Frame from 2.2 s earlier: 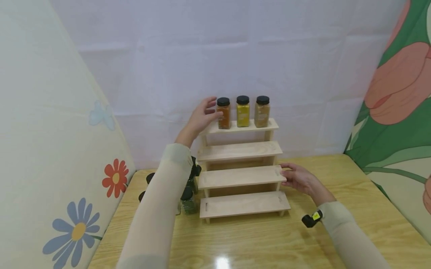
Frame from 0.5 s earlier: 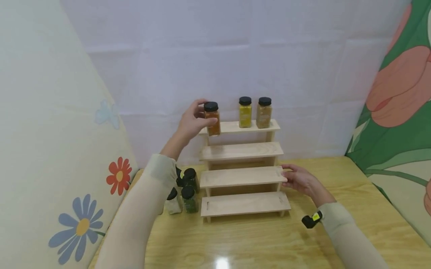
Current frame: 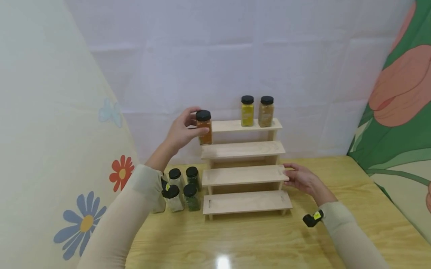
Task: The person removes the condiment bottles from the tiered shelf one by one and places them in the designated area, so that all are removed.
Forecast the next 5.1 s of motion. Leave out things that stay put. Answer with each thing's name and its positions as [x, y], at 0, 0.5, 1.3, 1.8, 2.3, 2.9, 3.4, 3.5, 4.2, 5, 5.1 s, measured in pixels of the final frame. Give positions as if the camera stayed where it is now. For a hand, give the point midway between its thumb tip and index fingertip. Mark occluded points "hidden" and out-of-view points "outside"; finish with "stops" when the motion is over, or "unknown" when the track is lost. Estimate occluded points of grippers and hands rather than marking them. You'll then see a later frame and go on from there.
orange spice jar with black lid: [204, 128] [190, 138] [183, 156] [181, 167] [179, 178] [180, 189] [182, 197] [183, 199] [185, 208] [189, 214] [189, 215]
left hand: [192, 120] [180, 130] [171, 149] [169, 159] [167, 170] [169, 181] [171, 190] [171, 191] [174, 201] [177, 207] [176, 207]

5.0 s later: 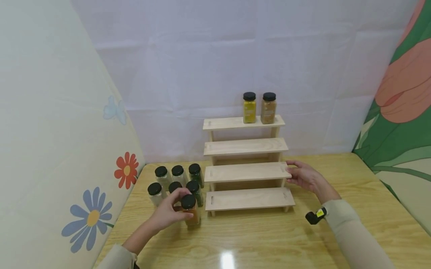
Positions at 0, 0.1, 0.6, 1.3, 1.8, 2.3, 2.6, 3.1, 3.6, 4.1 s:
left hand: [180, 203] [179, 203] [179, 205] [180, 207] [180, 210] [180, 208] [179, 193] [189, 149] [206, 117] [221, 101]

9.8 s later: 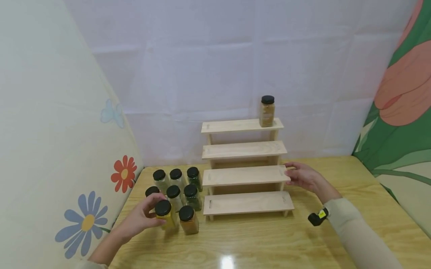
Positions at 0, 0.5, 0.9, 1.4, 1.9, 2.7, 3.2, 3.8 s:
left hand: [154, 208] [156, 211] [157, 212] [157, 213] [156, 213] [155, 202] [175, 166] [214, 115]

